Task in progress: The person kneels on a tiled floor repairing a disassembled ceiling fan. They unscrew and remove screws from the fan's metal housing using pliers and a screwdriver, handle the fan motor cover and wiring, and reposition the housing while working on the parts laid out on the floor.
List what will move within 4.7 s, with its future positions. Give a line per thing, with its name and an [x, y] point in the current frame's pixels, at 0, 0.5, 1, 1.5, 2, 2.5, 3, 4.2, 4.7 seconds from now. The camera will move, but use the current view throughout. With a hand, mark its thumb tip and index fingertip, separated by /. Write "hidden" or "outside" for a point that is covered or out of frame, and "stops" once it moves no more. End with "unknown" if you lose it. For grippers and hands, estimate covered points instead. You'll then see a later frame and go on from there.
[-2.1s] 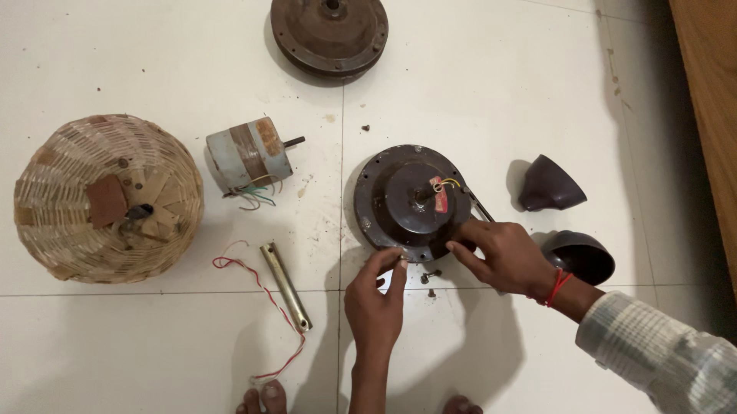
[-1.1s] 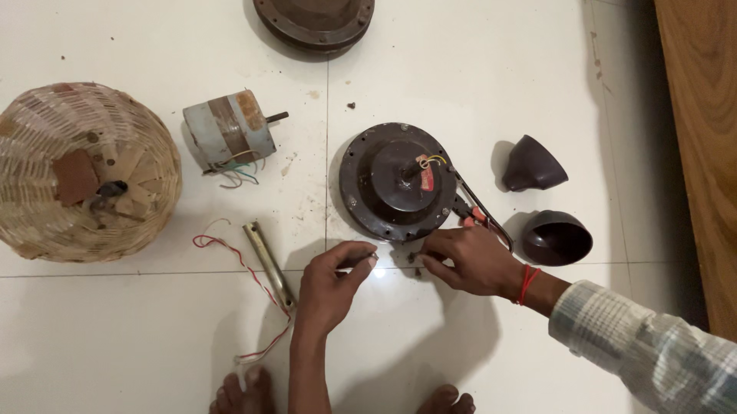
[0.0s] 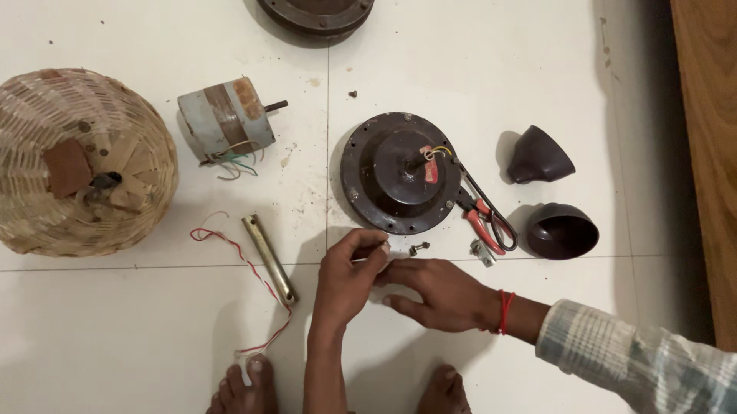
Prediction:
small metal screw: [385, 244] [387, 259] [395, 259] [404, 259] [462, 154] hidden hidden hidden hidden
left hand: [385, 248]/[385, 239] [382, 264]/[385, 253] [417, 285]/[411, 274] [399, 263]/[384, 261] [374, 253]/[375, 252] [369, 259]/[368, 254] [380, 228]/[361, 226] [365, 218]/[344, 206] [367, 218]/[345, 206]
right hand: [392, 306]/[376, 284] [422, 291]/[412, 275] [420, 269]/[404, 256] [404, 269]/[398, 262] [453, 149]/[451, 138] [436, 146]/[432, 141] [437, 150]/[430, 141] [441, 161]/[446, 155] [440, 151]/[450, 154]

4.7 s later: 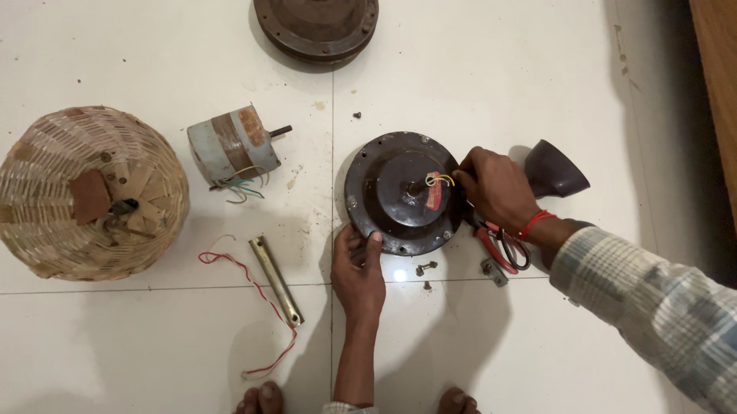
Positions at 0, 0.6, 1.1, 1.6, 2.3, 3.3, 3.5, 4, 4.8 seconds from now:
small metal screw: [427, 286] [427, 286] [427, 286] [427, 286] [427, 286] [427, 286] [427, 286] [427, 286] [437, 256]
left hand: [377, 235]/[357, 222] [382, 237]/[360, 227] [383, 238]/[362, 228] [383, 239]/[361, 228] [388, 238]/[366, 228] [387, 286]/[359, 276] [459, 279]/[430, 265] [373, 255]/[362, 248] [396, 253]/[387, 253]
right hand: [449, 167]/[460, 169] [440, 153]/[460, 171] [450, 172]/[456, 161] [451, 176]/[458, 160] [444, 166]/[457, 160] outside/[240, 360] outside/[147, 410] [469, 283]/[457, 272] [444, 300]/[431, 285]

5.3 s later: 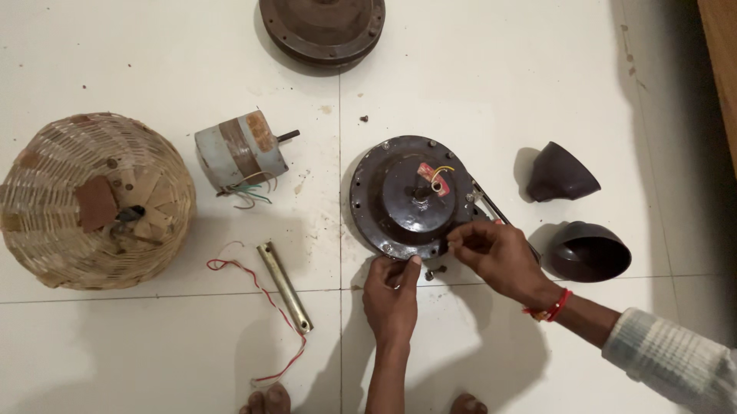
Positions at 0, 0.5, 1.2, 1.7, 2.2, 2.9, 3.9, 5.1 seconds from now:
right hand: [454, 248]/[451, 239] [462, 250]/[456, 237] [461, 251]/[459, 239] [456, 248]/[466, 241] [456, 251]/[460, 240] [453, 248]/[463, 239] [455, 249]/[466, 237] [454, 297]/[430, 275]

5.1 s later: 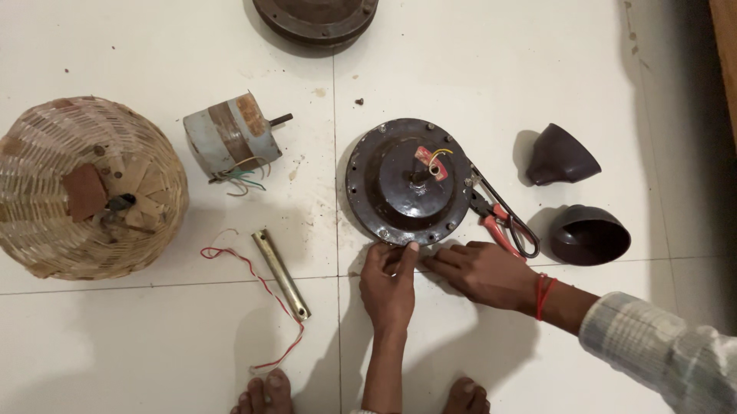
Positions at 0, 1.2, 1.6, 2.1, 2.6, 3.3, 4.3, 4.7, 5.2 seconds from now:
small metal screw: [425, 262] [432, 236] [429, 234] [430, 235] hidden hidden hidden hidden hidden
right hand: [452, 282]/[428, 261] [443, 248]/[439, 235] [452, 248]/[435, 230] [458, 253]/[439, 234] [452, 251]/[442, 238] [456, 249]/[440, 233] [456, 250]/[435, 232] [459, 250]/[437, 234] [445, 251]/[442, 239]

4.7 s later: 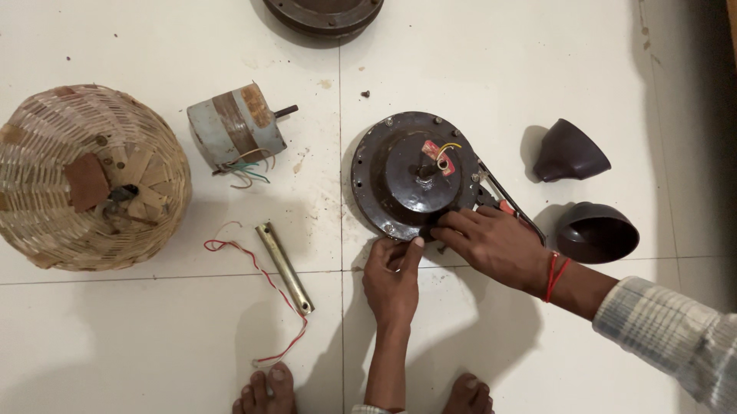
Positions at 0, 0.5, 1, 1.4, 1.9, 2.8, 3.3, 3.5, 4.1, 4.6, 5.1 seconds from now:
dark round fan motor housing with red label and yellow wires: [415, 176] [415, 176] [415, 175] [415, 175] [416, 176] [415, 175] [414, 176] [415, 175] [408, 182] [401, 191] [404, 193]
left hand: [420, 241]/[407, 242] [420, 241]/[406, 244] [421, 241]/[407, 243] [421, 241]/[407, 243] [420, 240]/[407, 243] [420, 240]/[406, 242] [421, 241]/[407, 242] [420, 241]/[406, 243] [389, 241]/[380, 239] [361, 232]/[339, 223] [367, 235]/[351, 223]
right hand: [463, 246]/[440, 230] [448, 247]/[446, 235] [456, 246]/[439, 232] [453, 245]/[436, 235] [446, 251]/[440, 227] [440, 244]/[450, 231] [446, 246]/[449, 229] [447, 243]/[446, 228] [471, 239]/[464, 222] [481, 177]/[479, 162] [442, 147]/[446, 139]

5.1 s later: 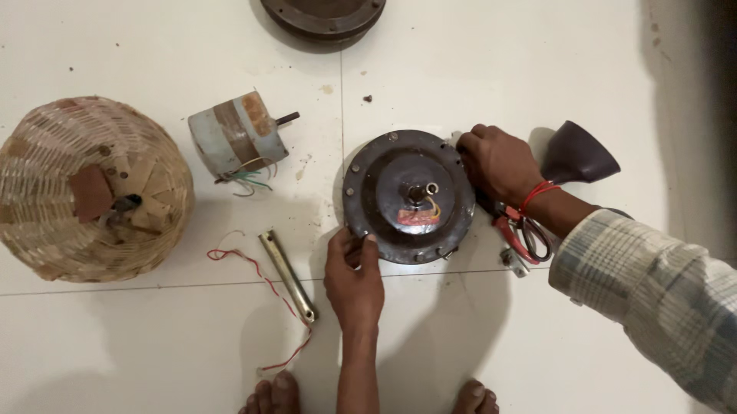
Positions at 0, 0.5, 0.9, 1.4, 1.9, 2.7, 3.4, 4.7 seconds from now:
dark round fan motor housing with red label and yellow wires: [409, 197] [410, 197] [400, 212] stops
left hand: [371, 239]/[355, 228] [390, 245]/[352, 222] [365, 243]/[332, 223] [363, 241]/[336, 225] stops
right hand: [447, 150]/[451, 141] [464, 133]/[466, 126] [443, 171]/[447, 162] [451, 169]/[441, 160] [459, 183]/[448, 171] [453, 182]/[447, 171] [452, 183]/[449, 170] [460, 183]/[451, 170]

